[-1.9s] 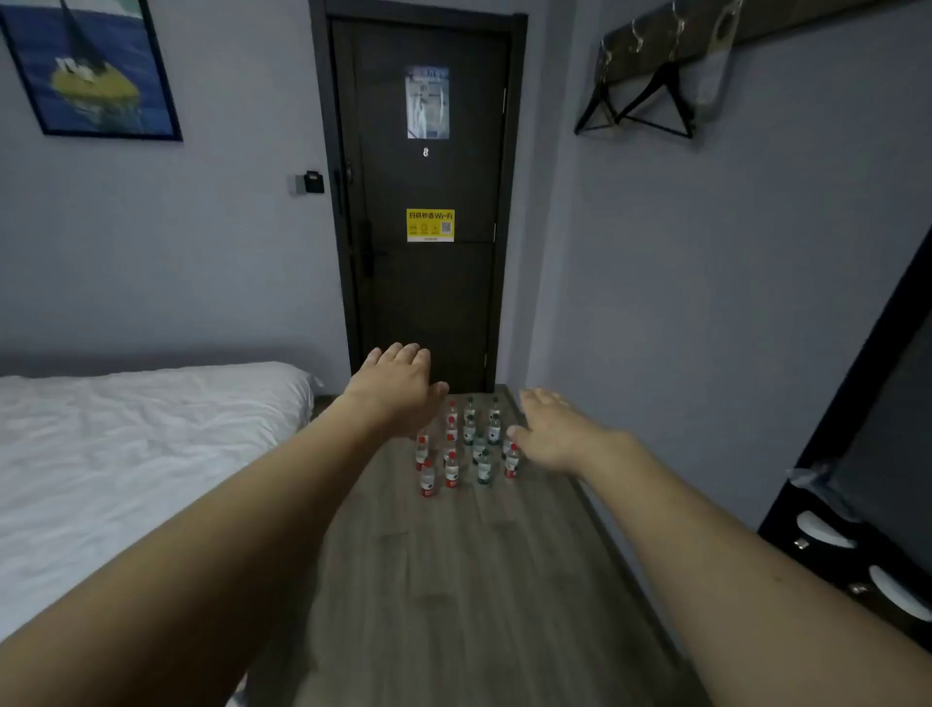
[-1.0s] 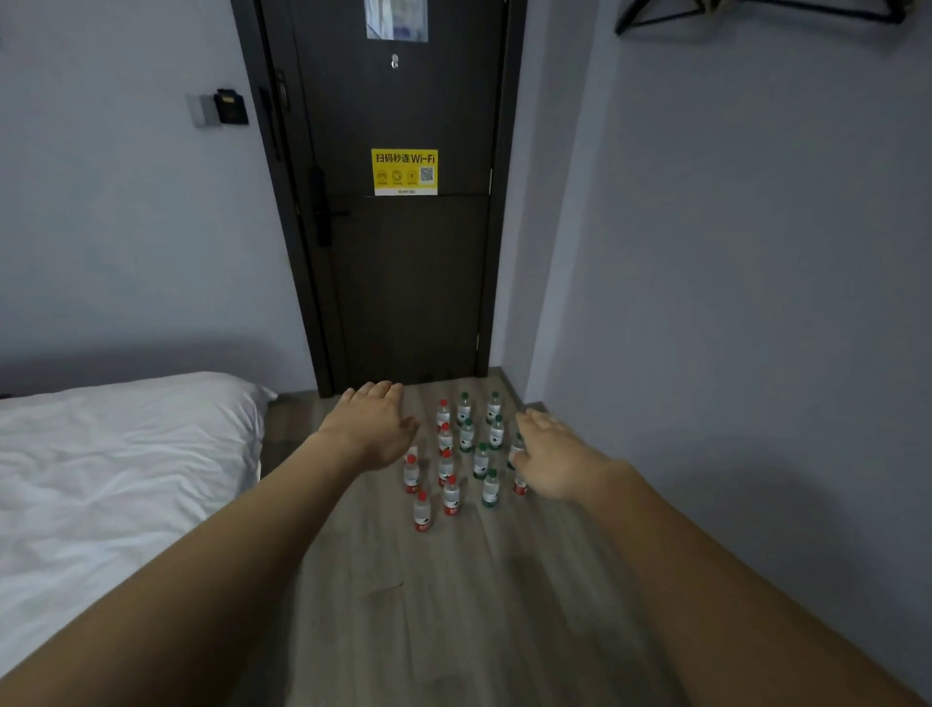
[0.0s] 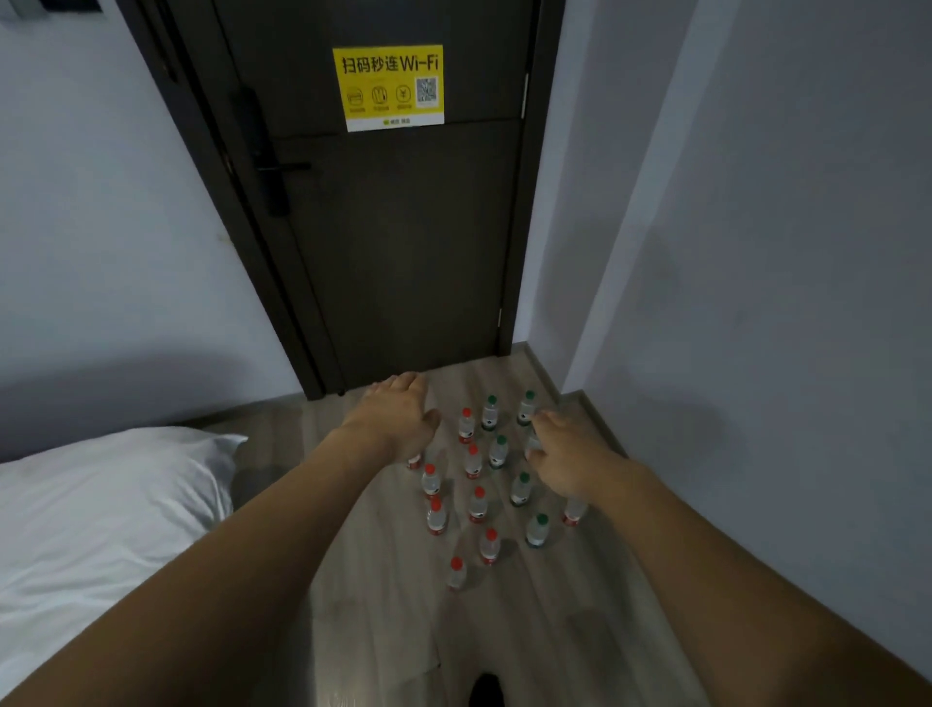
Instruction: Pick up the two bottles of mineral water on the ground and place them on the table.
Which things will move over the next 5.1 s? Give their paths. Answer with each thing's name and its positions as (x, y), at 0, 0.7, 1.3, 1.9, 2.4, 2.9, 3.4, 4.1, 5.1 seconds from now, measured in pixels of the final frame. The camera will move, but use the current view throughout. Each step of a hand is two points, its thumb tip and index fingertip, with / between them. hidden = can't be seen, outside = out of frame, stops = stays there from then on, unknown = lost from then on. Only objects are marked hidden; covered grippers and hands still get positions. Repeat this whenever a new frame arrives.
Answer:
red-capped water bottle: (456, 573) (456, 573) (456, 573) (456, 573) (449, 562) (464, 487) (493, 375) (562, 356) outside
red-capped water bottle: (489, 547) (489, 547) (489, 547) (489, 547) (485, 546) (499, 484) (571, 397) (635, 403) outside
left hand: (438, 405)/(423, 367) (448, 460)/(444, 442) (463, 532)/(461, 521) (464, 565)/(459, 550) (454, 551)/(447, 542) (470, 471)/(465, 463) (507, 339)/(493, 335) (591, 322)/(585, 312) outside
right hand: (524, 447)/(531, 404) (486, 471)/(491, 455) (480, 538)/(488, 526) (486, 537)/(492, 527) (478, 537)/(487, 529) (499, 468)/(509, 464) (570, 348)/(592, 349) (657, 355)/(675, 362) outside

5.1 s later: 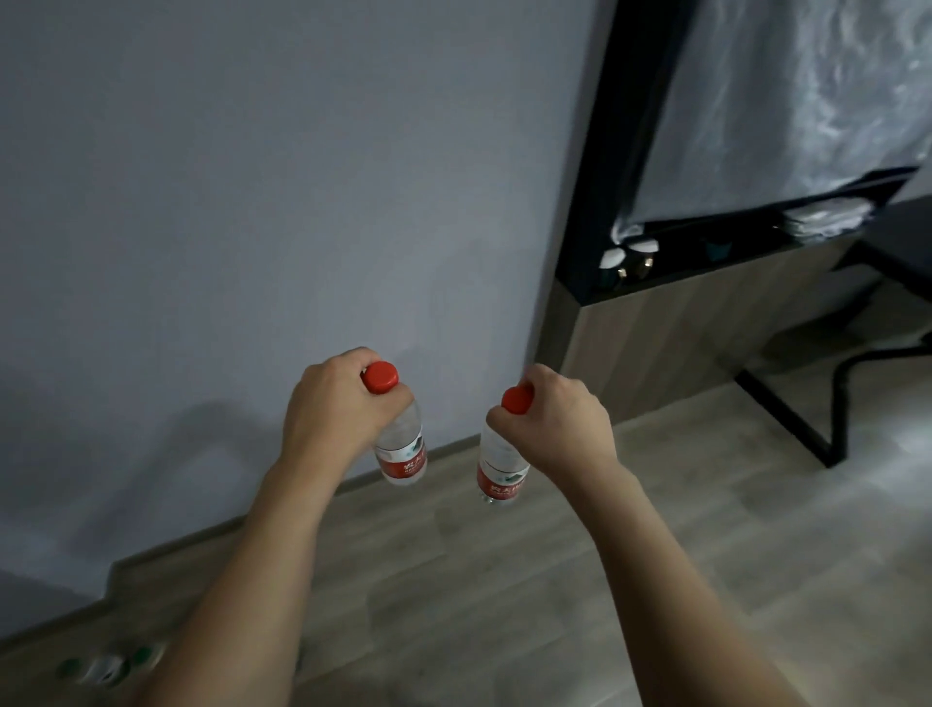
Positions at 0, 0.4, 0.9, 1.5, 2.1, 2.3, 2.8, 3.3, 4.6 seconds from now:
red-capped water bottle: (396, 429) (542, 430) (735, 503) outside outside outside outside outside outside
red-capped water bottle: (505, 449) (650, 488) (854, 641) outside outside outside outside outside outside
left hand: (401, 389)/(385, 388) (564, 391)/(551, 388) (795, 483)/(780, 470) outside outside outside outside outside outside
right hand: (499, 410)/(525, 403) (666, 451)/(695, 453) (920, 611)/outside outside outside outside outside outside outside

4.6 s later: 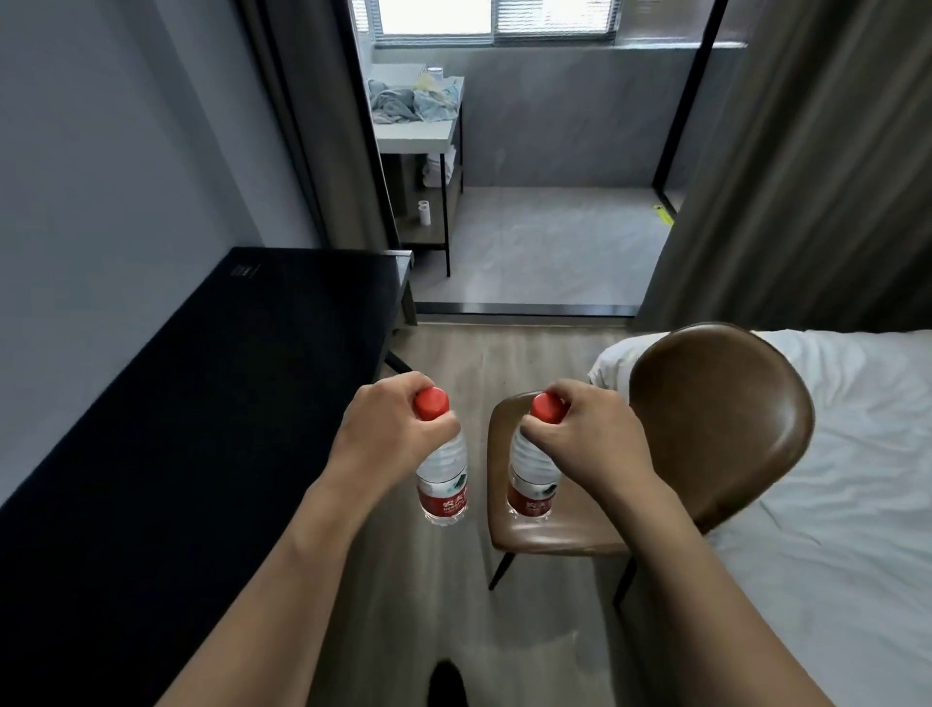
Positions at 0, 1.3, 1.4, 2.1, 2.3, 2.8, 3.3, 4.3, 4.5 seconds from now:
red-capped water bottle: (440, 461) (366, 240) (360, 236) (356, 201) (356, 196) (347, 187) (281, 213) (244, 247) (242, 248)
red-capped water bottle: (536, 459) (419, 268) (414, 261) (395, 222) (392, 219) (376, 208) (299, 225) (273, 251) (276, 253)
left hand: (453, 416)/(441, 412) (365, 202)/(361, 203) (359, 198)/(355, 200) (354, 167)/(351, 168) (353, 161)/(349, 162) (344, 156)/(340, 155) (273, 178)/(267, 178) (235, 214)/(228, 216) (232, 208)/(210, 219)
right hand: (526, 418)/(538, 410) (398, 209)/(407, 209) (392, 203)/(399, 202) (378, 165)/(383, 166) (375, 160)/(380, 162) (362, 155)/(365, 156) (284, 171)/(287, 171) (249, 199)/(249, 197) (245, 194)/(236, 186)

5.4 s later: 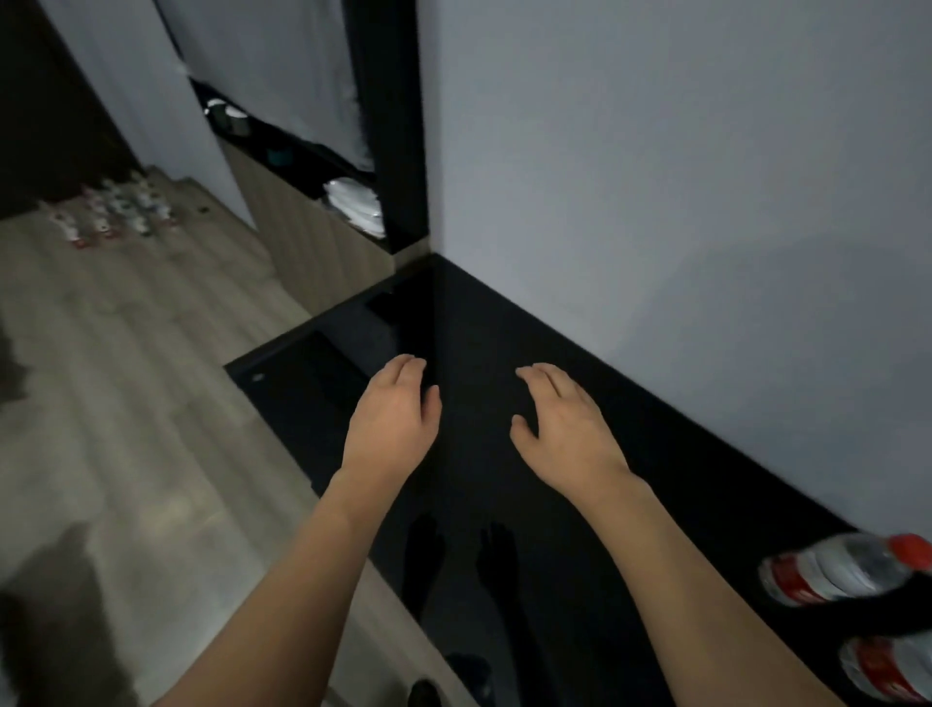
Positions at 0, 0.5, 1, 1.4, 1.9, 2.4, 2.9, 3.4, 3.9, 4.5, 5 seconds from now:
left hand: (432, 386)/(417, 358) (347, 365)/(334, 342) (241, 313)/(237, 301) (202, 285)/(196, 275) (98, 252)/(93, 245) outside outside outside outside outside outside
right hand: (514, 415)/(521, 363) (420, 375)/(425, 327) (284, 319)/(287, 284) (247, 285)/(250, 254) (143, 252)/(144, 226) (45, 206)/(48, 184) (16, 148)/(19, 134) outside outside outside outside

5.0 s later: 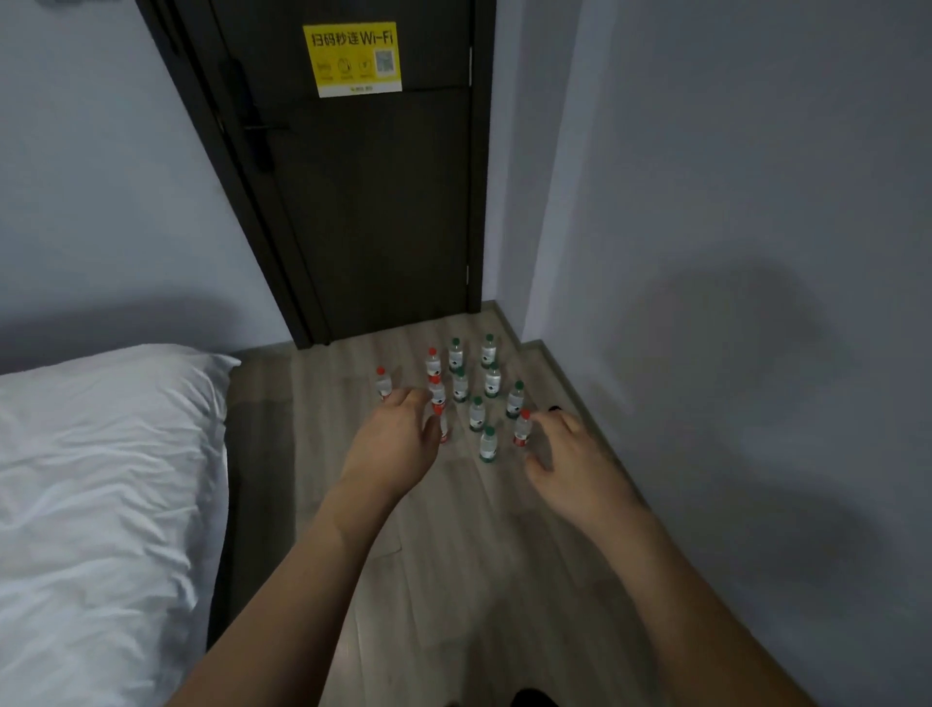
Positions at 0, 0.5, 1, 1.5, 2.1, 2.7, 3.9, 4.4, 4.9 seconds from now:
green-capped water bottle: (488, 443) (488, 443) (488, 443) (488, 443) (488, 443) (491, 445) (504, 328) (539, 245) (594, 249)
red-capped water bottle: (523, 429) (523, 429) (523, 429) (523, 429) (523, 429) (521, 429) (549, 339) (604, 286) (661, 297)
left hand: (435, 413)/(430, 389) (448, 292)/(444, 280) (463, 319)/(461, 312) (468, 414)/(467, 406) (487, 427)/(485, 417) (493, 434)/(494, 425) (509, 303)/(508, 302) (552, 202)/(558, 194) (613, 209)/(622, 203)
right hand: (525, 452)/(530, 412) (517, 320)/(521, 299) (502, 326)/(505, 312) (504, 403)/(509, 391) (515, 423)/(520, 411) (518, 421)/(524, 406) (550, 302)/(560, 303) (611, 219)/(622, 224) (680, 231)/(692, 238)

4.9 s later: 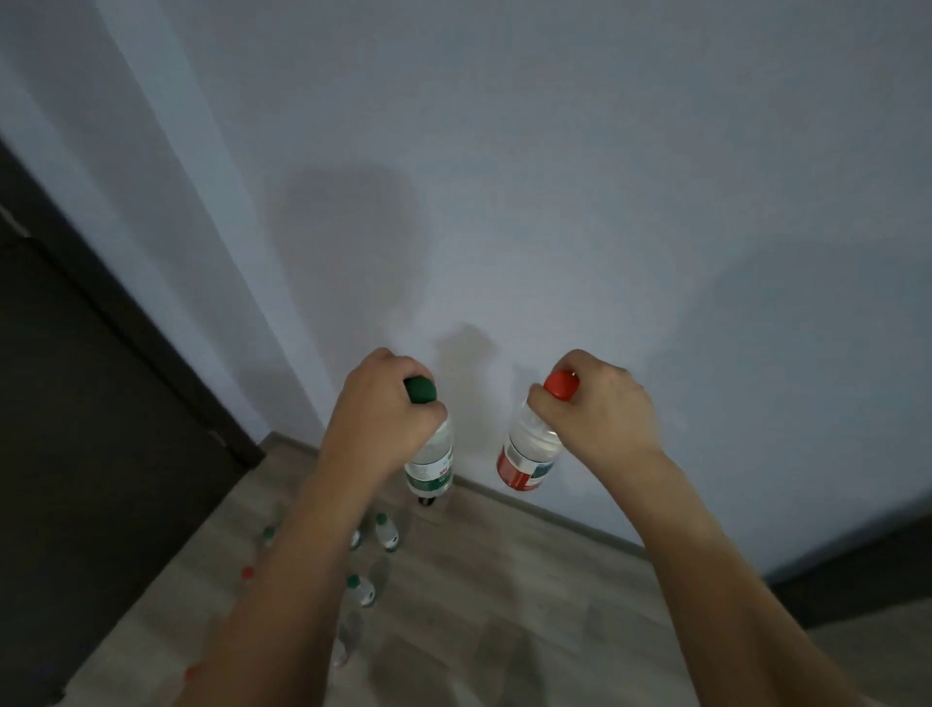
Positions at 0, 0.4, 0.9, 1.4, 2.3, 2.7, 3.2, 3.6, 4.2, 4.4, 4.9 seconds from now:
green-capped water bottle: (428, 443) (598, 456) outside outside hidden hidden hidden hidden hidden hidden hidden
red-capped water bottle: (534, 436) (725, 493) outside outside hidden hidden hidden hidden hidden hidden hidden
left hand: (432, 403)/(437, 388) (618, 421)/(627, 409) outside outside unknown
right hand: (537, 387)/(553, 387) (747, 441)/(771, 441) outside unknown

